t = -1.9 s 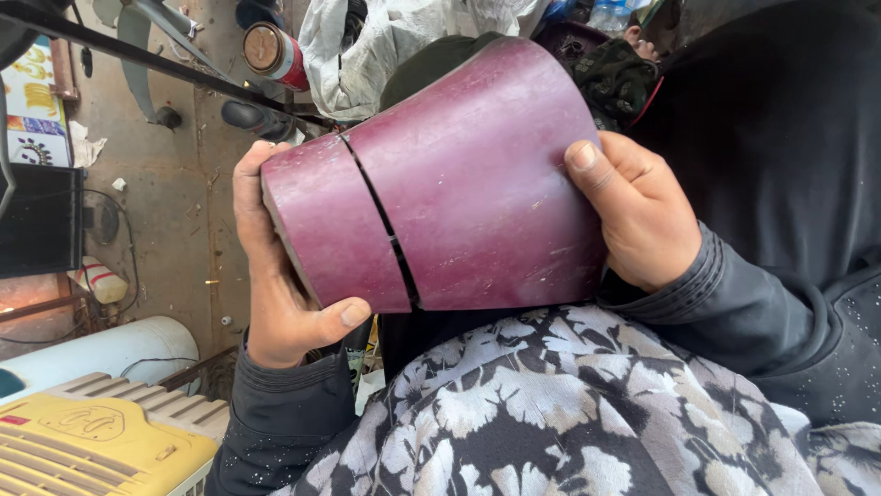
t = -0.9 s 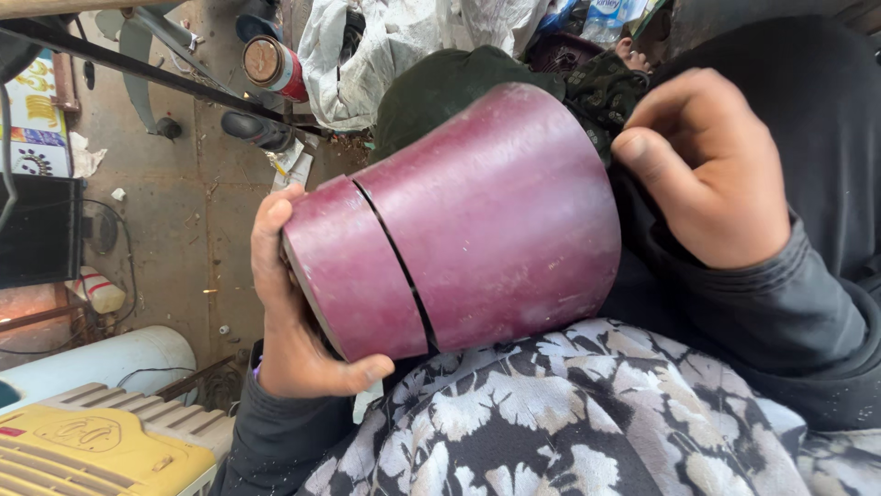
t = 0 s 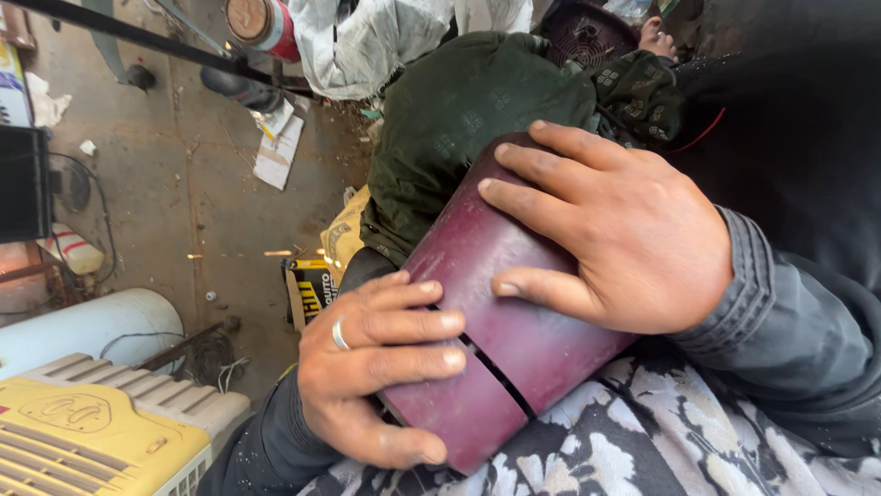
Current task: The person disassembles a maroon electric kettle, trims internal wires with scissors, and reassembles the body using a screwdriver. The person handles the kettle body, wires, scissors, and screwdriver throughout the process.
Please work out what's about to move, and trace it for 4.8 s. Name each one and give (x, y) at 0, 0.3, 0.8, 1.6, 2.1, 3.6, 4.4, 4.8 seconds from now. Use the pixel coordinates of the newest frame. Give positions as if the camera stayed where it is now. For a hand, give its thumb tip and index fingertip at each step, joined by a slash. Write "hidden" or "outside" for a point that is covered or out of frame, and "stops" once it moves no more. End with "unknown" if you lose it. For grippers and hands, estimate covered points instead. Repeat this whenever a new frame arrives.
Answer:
maroon kettle body: (498, 310) (486, 308) (516, 311) (488, 284) (468, 251) (438, 244) (443, 279) (440, 270)
green-handled screwdriver: hidden hidden hidden outside outside outside (683, 258) (578, 279)
left hand: (447, 449)/(445, 352) (448, 451)/(443, 366) (477, 472)/(390, 289) (471, 438)/(326, 317) (474, 323)/(398, 176) (411, 253)/(323, 124) (409, 276)/(302, 123) (414, 263)/(311, 109)
right hand: (508, 283)/(498, 182) (504, 293)/(488, 185) (506, 219)/(509, 149) (615, 144)/(579, 159) (540, 166)/(535, 151) outside (759, 282)/(832, 251) (628, 331)/(600, 270)

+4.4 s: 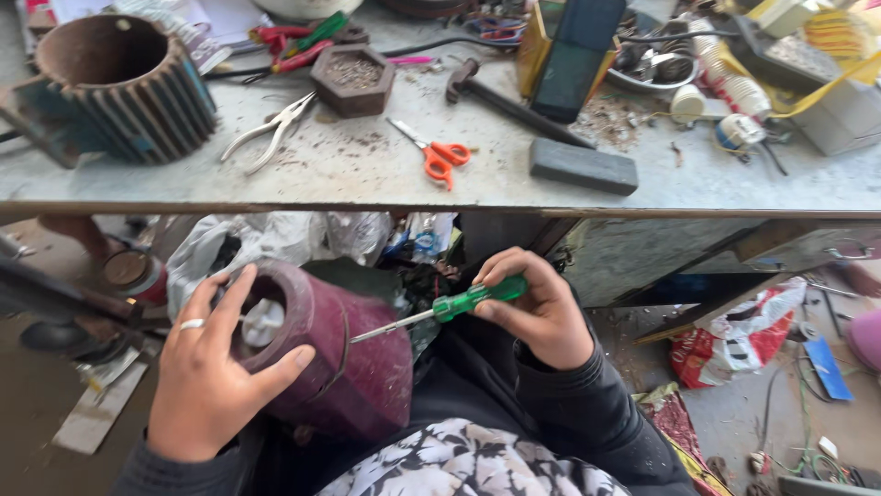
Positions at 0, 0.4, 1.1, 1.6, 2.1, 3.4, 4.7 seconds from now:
maroon kettle body: (328, 351) (326, 345) (324, 325) (314, 317) (312, 316) (336, 326) (367, 331)
green-handled screwdriver: (446, 307) (412, 345) (381, 346) (367, 351) (382, 343) (464, 324) (455, 277)
left hand: (306, 355)/(246, 266) (309, 343)/(251, 260) (307, 328)/(249, 250) (311, 288)/(282, 252) (313, 297)/(261, 242) (280, 366)/(267, 301) (345, 251)/(292, 275)
right hand: (477, 309)/(488, 286) (446, 370)/(417, 330) (388, 373)/(374, 333) (374, 370)/(361, 335) (386, 362)/(375, 330) (476, 338)/(470, 319) (465, 305)/(460, 278)

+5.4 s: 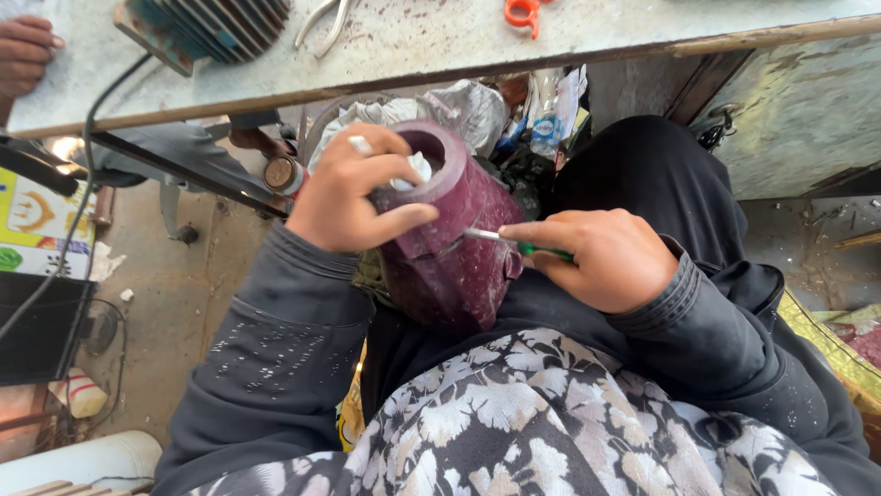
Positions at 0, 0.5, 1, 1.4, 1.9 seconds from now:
maroon kettle body: (447, 231) (448, 228) (441, 199) (411, 219) (423, 243)
green-handled screwdriver: (518, 244) (513, 231) (502, 203) (518, 218) outside
left hand: (434, 213)/(409, 182) (456, 150)/(423, 162) (409, 80)/(390, 114) (323, 140)/(333, 148) (328, 200)/(346, 208)
right hand: (535, 261)/(502, 230) (537, 268)/(502, 234) (493, 227)/(488, 187) (534, 231)/(509, 188) outside

